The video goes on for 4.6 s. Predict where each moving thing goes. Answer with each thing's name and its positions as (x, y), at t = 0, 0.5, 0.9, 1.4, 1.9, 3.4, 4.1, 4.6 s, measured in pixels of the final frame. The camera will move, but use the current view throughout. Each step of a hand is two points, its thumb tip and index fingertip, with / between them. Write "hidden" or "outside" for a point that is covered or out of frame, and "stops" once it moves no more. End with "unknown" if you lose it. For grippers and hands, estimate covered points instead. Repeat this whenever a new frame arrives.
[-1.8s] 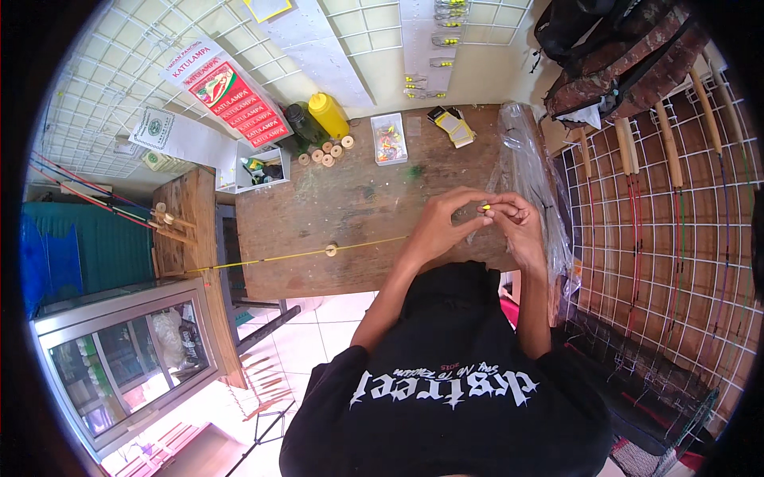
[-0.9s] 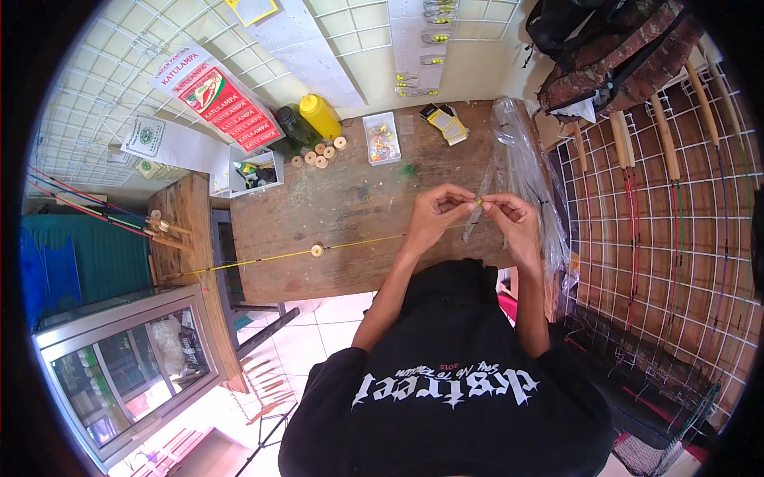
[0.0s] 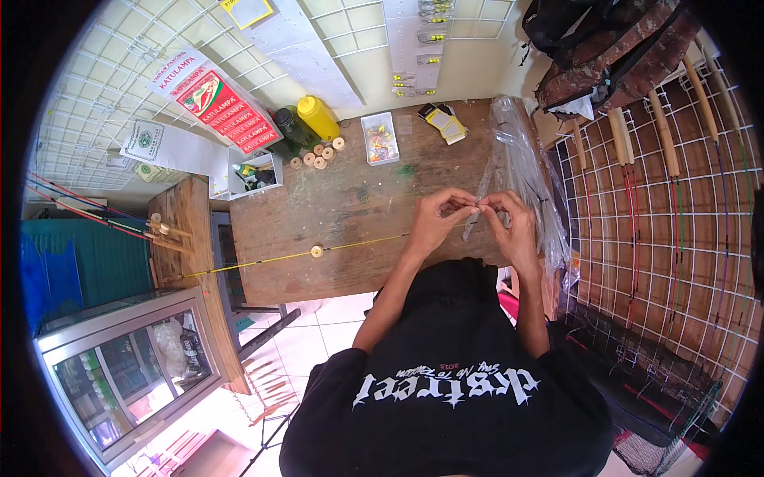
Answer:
left hand: (474, 211)/(472, 200) (476, 214)/(475, 202) (480, 213)/(479, 204) (479, 214)/(479, 206) (481, 218)/(481, 208) (475, 213)/(480, 208) (464, 208)/(466, 208) (464, 211)/(463, 212)
right hand: (487, 208)/(486, 202) (487, 208)/(486, 202) (490, 207)/(486, 204) (495, 208)/(493, 202) (492, 213)/(493, 207) (494, 207)/(492, 210) (519, 221)/(519, 221) (548, 208)/(546, 211)

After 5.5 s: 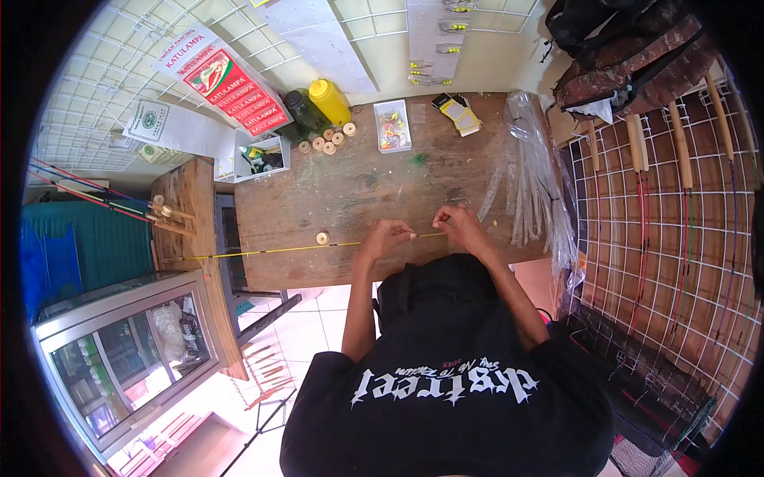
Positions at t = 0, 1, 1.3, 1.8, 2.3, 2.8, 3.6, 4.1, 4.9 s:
small yellow fishing float: hidden hidden (478, 199) (492, 213) (492, 211) (496, 212) (502, 213) (500, 221) (507, 229)
left hand: (413, 240)/(410, 234) (414, 229)/(409, 229) (412, 226)/(405, 224) (362, 218)/(359, 219) (359, 222)/(355, 219) (360, 221)/(358, 219) (359, 222)/(357, 221) (362, 223)/(359, 222) (378, 239)/(363, 215)
right hand: (436, 224)/(437, 221) (436, 218)/(437, 216) (438, 213)/(440, 214) (493, 176)/(492, 175) (528, 177)/(527, 170) (448, 212)/(447, 209) (422, 227)/(424, 220) (417, 229)/(418, 223) (419, 240)/(416, 225)

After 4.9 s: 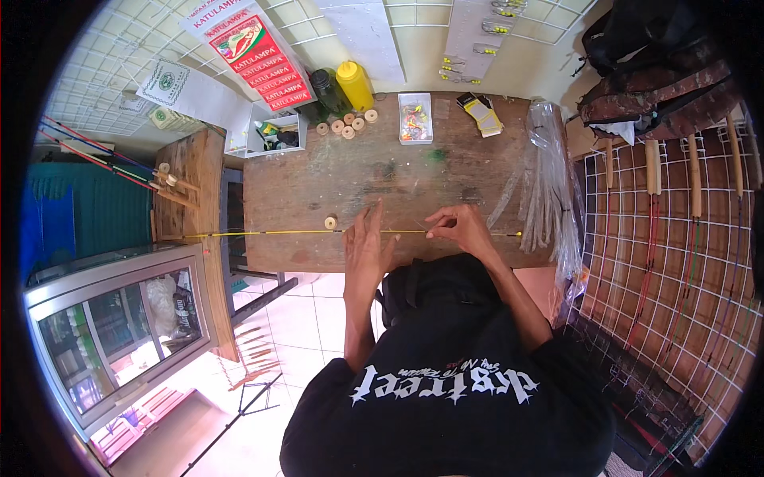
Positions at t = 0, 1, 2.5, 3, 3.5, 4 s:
small yellow fishing float: (519, 234) (527, 226) (531, 212) stops
left hand: (392, 230)/(379, 204) (423, 226)/(423, 225) (429, 236)/(424, 214) (432, 228)/(427, 217) stops
right hand: (431, 235)/(430, 220) (433, 234)/(435, 222) (424, 220)/(430, 192) (434, 214)/(442, 173) (436, 216)/(439, 176) (447, 226)/(448, 220)

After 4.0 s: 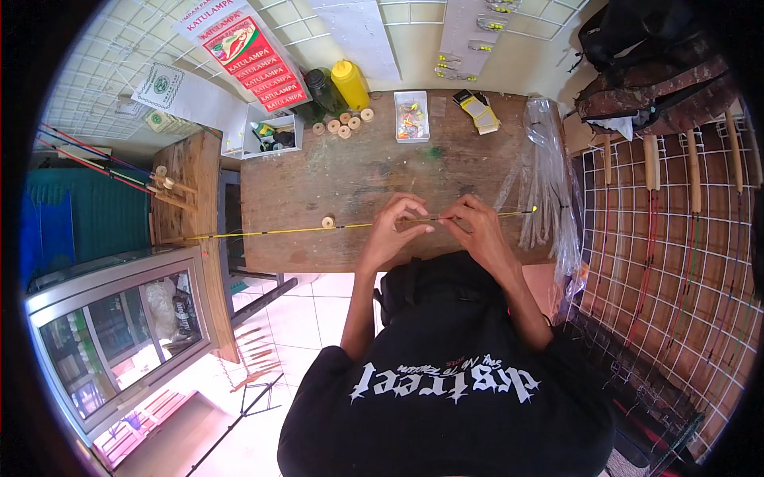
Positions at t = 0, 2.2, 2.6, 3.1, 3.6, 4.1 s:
left hand: (431, 228)/(423, 216) (417, 227)/(408, 222) stops

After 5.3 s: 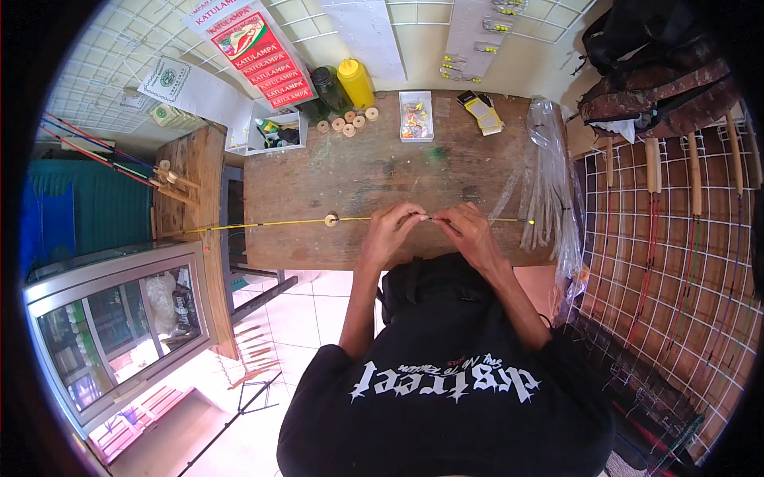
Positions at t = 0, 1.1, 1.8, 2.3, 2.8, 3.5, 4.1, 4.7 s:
small yellow fishing float: (531, 221) (530, 226) (514, 224) (515, 229) (515, 228) (513, 227) (513, 223) (514, 219)
left hand: (422, 219)/(419, 212) (425, 230)/(425, 222) (434, 224)/(430, 218) (436, 228)/(432, 224) (436, 227)/(433, 223) (437, 232)/(440, 215) stops

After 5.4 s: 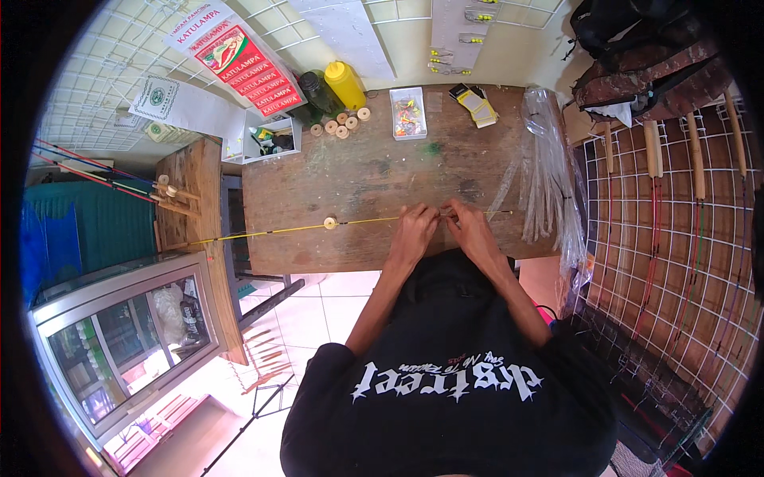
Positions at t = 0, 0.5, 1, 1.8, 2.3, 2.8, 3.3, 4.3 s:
thin yellow fishing rod: (344, 223) (343, 220) (343, 221) (343, 223) (343, 221) (344, 222) (343, 210) (335, 202)
small yellow fishing float: (511, 212) (509, 208) (509, 208) (509, 212) (512, 207) (517, 200) (533, 186) (555, 168)
left hand: (437, 222)/(435, 217) (433, 221)/(433, 216) (432, 219)/(429, 216) (430, 218)/(427, 215) (432, 218)/(429, 213) (434, 212)/(428, 210) (434, 198)/(428, 195) (439, 176)/(433, 176)
right hand: (450, 220)/(447, 207) (447, 218)/(446, 208) (447, 216)/(444, 207) (442, 218)/(441, 211) (448, 219)/(446, 208) (450, 220)/(450, 213) (460, 203)/(461, 193) (445, 177)/(449, 171)

